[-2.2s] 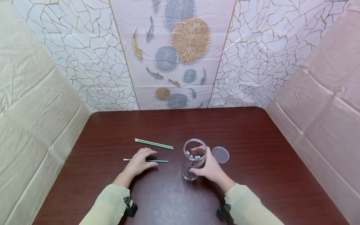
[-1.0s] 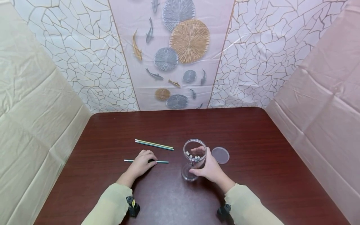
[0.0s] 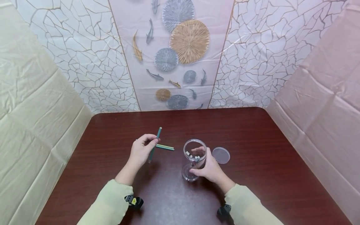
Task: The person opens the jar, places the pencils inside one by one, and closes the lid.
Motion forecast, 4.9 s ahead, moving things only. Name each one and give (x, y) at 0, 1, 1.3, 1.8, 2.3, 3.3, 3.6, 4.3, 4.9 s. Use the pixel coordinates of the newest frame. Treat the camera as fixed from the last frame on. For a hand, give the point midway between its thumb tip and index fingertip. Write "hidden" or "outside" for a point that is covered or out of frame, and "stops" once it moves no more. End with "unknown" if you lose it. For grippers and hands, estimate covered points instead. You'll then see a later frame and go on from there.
green pencil: (155, 144) (155, 131) (155, 130) (160, 128) (176, 133) (187, 145) (188, 148) (189, 154) (187, 157)
left hand: (162, 139) (154, 123) (154, 122) (157, 121) (177, 127) (190, 138) (193, 143) (192, 149) (187, 152)

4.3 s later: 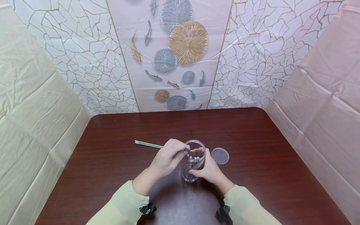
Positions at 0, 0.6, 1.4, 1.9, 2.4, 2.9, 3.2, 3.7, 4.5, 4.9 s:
green pencil: (154, 147) (154, 147) (154, 147) (154, 147) (154, 147) (154, 147) (153, 146) (152, 148) (149, 155) (153, 153)
left hand: (191, 150) (186, 153) (170, 147) (168, 147) (166, 146) (165, 149) (165, 150) (165, 152) (164, 155) (165, 152)

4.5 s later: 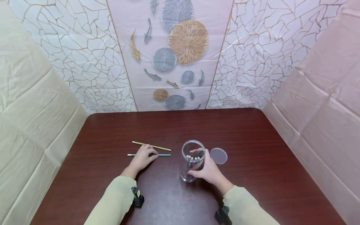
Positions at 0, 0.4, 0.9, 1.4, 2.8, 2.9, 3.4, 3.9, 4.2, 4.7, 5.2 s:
green pencil: (149, 155) (153, 153) (155, 142) (158, 135) (176, 130) (178, 129) (188, 135) (197, 144) (197, 147) (194, 150) hidden
left hand: (162, 155) (164, 152) (163, 140) (164, 131) (176, 123) (178, 124) (191, 130) (198, 143) (199, 146) (196, 147) (174, 142)

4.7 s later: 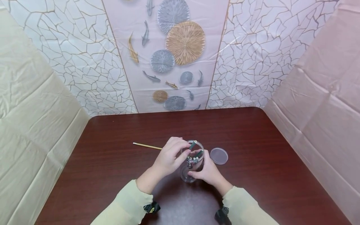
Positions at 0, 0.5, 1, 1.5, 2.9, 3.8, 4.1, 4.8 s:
yellow pencil: (152, 147) (152, 147) (152, 147) (152, 147) (144, 150) (150, 145) (152, 141) (147, 132)
left hand: (194, 147) (173, 143) (160, 143) (163, 147) (162, 151) (170, 142) (171, 138) (169, 127)

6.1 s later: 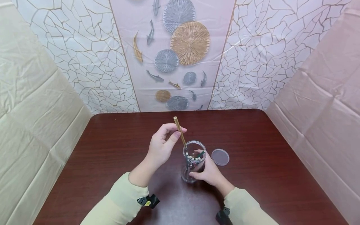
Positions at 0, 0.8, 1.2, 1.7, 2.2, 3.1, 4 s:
yellow pencil: (181, 134) (188, 149) (190, 154) hidden hidden hidden hidden
left hand: (184, 131) (194, 144) (192, 150) (186, 153) (194, 156) (198, 157) (198, 158)
right hand: (195, 161) (195, 161) (195, 161) (195, 160) (196, 161) (197, 163) (221, 154)

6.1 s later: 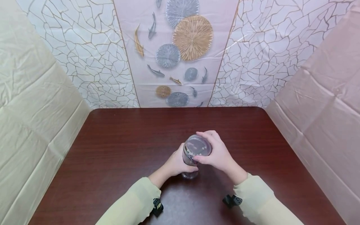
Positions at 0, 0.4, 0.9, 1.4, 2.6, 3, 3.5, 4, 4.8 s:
right hand: (198, 145) (193, 146) (191, 152) (191, 149) (196, 149) (196, 149) (196, 147) stops

